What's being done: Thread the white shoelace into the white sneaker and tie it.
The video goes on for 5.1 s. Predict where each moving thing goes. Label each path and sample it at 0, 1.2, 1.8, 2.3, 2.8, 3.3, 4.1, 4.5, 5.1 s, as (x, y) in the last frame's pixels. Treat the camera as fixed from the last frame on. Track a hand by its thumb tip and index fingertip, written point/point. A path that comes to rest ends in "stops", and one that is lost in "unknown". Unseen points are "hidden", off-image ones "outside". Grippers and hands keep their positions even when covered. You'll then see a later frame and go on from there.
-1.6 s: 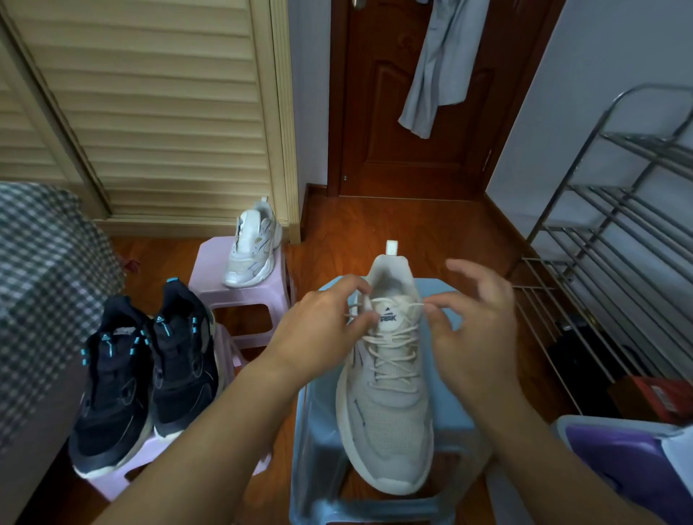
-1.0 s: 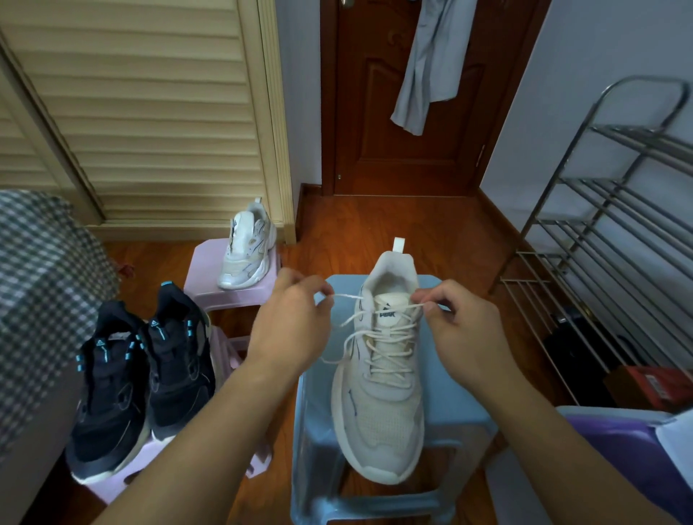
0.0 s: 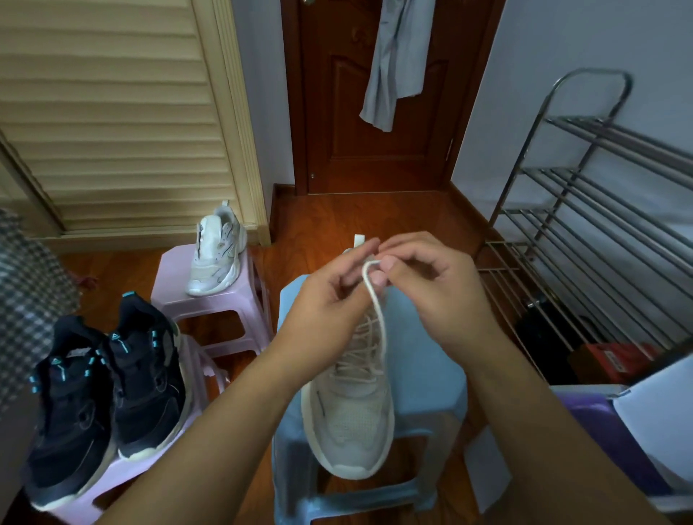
white sneaker: (352, 370) (352, 370) (358, 367) (359, 364) (368, 358) (364, 355) (362, 364) stops
left hand: (381, 278)/(379, 247) (372, 298)/(377, 304) (377, 305)/(387, 307) (347, 304)/(335, 318) (343, 306)/(333, 321) (351, 324)/(333, 330) (295, 273)/(316, 278) (258, 289)/(272, 283) (363, 255)/(369, 292)
right hand: (384, 264)/(375, 263) (387, 307)/(387, 304) (562, 271)/(547, 260) (384, 295)/(381, 329) (372, 306)/(384, 313) (371, 330)/(377, 333) (430, 271)/(417, 276) (446, 285)/(438, 292) (378, 252)/(379, 278)

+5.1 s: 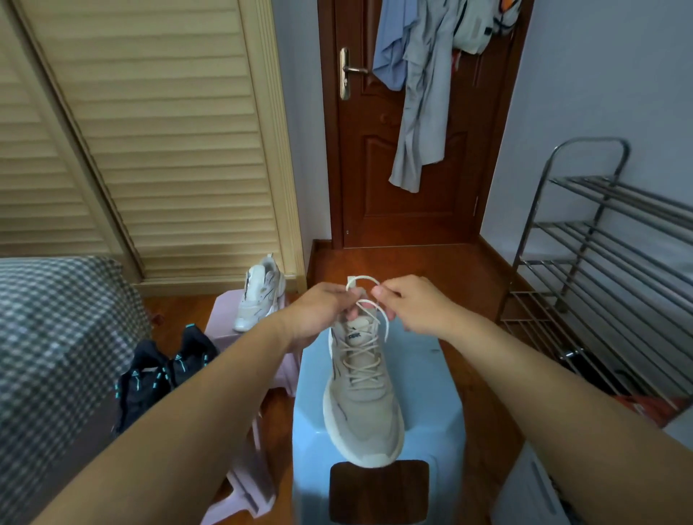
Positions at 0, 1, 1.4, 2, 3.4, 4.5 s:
left hand: (362, 289)/(364, 316) (355, 297)/(362, 293) (343, 319)/(348, 320) (324, 323)/(343, 327) (343, 317)/(347, 313) (343, 320)/(345, 321)
right hand: (375, 286)/(377, 307) (370, 291)/(361, 290) (377, 297)/(382, 310) (367, 337)/(355, 332) (353, 299)/(356, 320) (381, 320)/(376, 315)

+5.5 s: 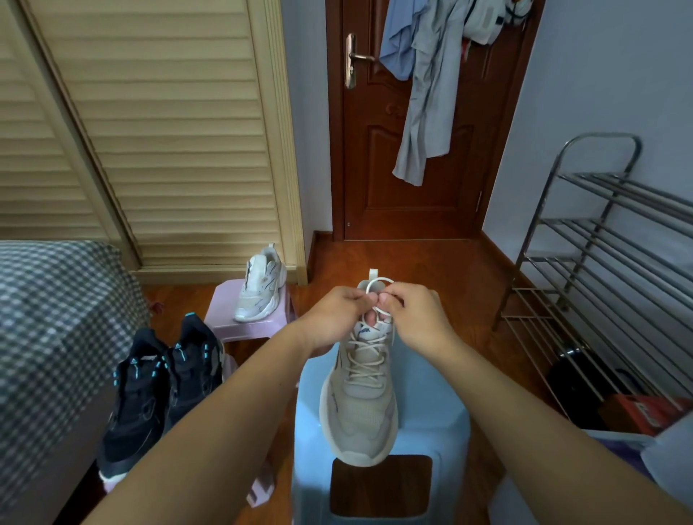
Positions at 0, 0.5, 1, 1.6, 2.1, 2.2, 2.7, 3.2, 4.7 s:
white sneaker: (364, 376) (364, 376) (364, 376) (364, 376) (361, 376) (360, 373) (358, 378) (361, 376) (419, 337)
white shoelace: (368, 342) (365, 346) (367, 342) (365, 352) (367, 345) (366, 347) (370, 345) (374, 336) (418, 298)
left hand: (378, 292)/(376, 322) (373, 324)/(381, 318) (369, 299)/(358, 303) (366, 307)/(378, 317) (372, 302)/(378, 319) (374, 319)/(380, 317) (367, 304)/(364, 301) (369, 344)/(350, 343) (343, 389)/(334, 373)
right hand: (385, 293)/(377, 304) (381, 318)/(364, 324) (374, 301)/(365, 300) (372, 297)/(365, 296) (414, 288)/(412, 304) (398, 301)/(390, 306) (381, 309)/(370, 301) (400, 302)/(386, 303) (415, 331)/(436, 298)

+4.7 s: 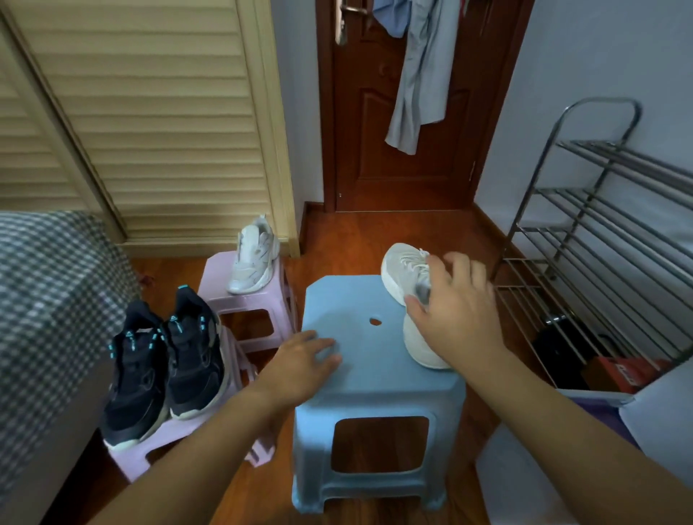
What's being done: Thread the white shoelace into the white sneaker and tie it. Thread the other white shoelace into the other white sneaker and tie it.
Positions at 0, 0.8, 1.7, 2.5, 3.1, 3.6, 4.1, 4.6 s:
white sneaker: (253, 258) (231, 249) (317, 286) hidden hidden (320, 298) stops
white shoelace: hidden hidden hidden outside outside outside (218, 309) (301, 316)
left hand: (340, 356)/(330, 341) (146, 320)/(151, 312) (286, 360)/(315, 340) outside outside outside (83, 281)/(106, 259) (306, 328)/(302, 356)
right hand: (411, 298)/(432, 266) (219, 277)/(258, 253) (308, 334)/(347, 280) outside outside (12, 288)/(1, 321) (385, 295)/(366, 286) (321, 307)/(312, 312)

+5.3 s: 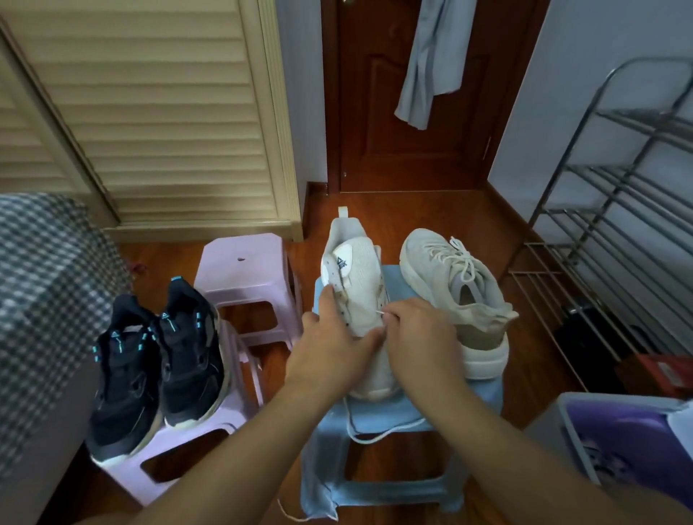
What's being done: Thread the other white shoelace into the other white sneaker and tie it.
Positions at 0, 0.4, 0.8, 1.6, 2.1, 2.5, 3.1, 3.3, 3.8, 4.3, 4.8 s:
white sneaker: (356, 303) (357, 311) (357, 311) (356, 307) (356, 308) (359, 308) (360, 307) (361, 306) (342, 306) (346, 314) (346, 314)
white shoelace: (374, 433) (376, 434) (372, 436) (354, 438) (352, 439) (358, 434) (366, 428) (365, 424) (335, 323) (344, 344) (318, 378)
left hand: (389, 323)/(335, 279) (358, 352)/(348, 309) (359, 339)/(359, 308) (360, 314)/(376, 312) (362, 315)/(375, 312) (363, 311)/(369, 319) (362, 355)/(362, 322) (363, 314)/(365, 296) (295, 287)/(306, 293) (297, 329)/(311, 338) (313, 345)/(314, 370)
right hand: (390, 309)/(383, 312) (392, 330)/(380, 325) (378, 324)/(374, 330) (379, 327)/(373, 337) (376, 328)/(368, 331) (373, 324)/(380, 314) (373, 329)/(366, 315) (372, 332)/(362, 311) (354, 342)/(351, 303) (361, 349)/(379, 355) (350, 365)/(333, 322)

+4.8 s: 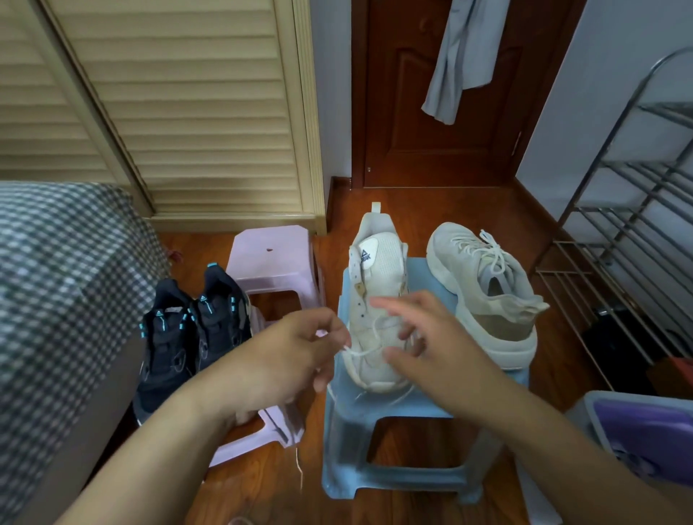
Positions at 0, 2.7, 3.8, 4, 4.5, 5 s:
white shoelace: (360, 351) (412, 418) (410, 377) stops
left hand: (349, 326)/(350, 348) (358, 483)/(379, 493) (357, 314)/(357, 332) (351, 309)/(351, 326) (351, 312)/(356, 327) (357, 321)/(367, 328)
right hand: (382, 347)/(367, 306) (420, 269)/(403, 279) (373, 300)/(361, 298) (369, 302)/(358, 298) (368, 302)/(355, 310) (380, 308)/(366, 295)

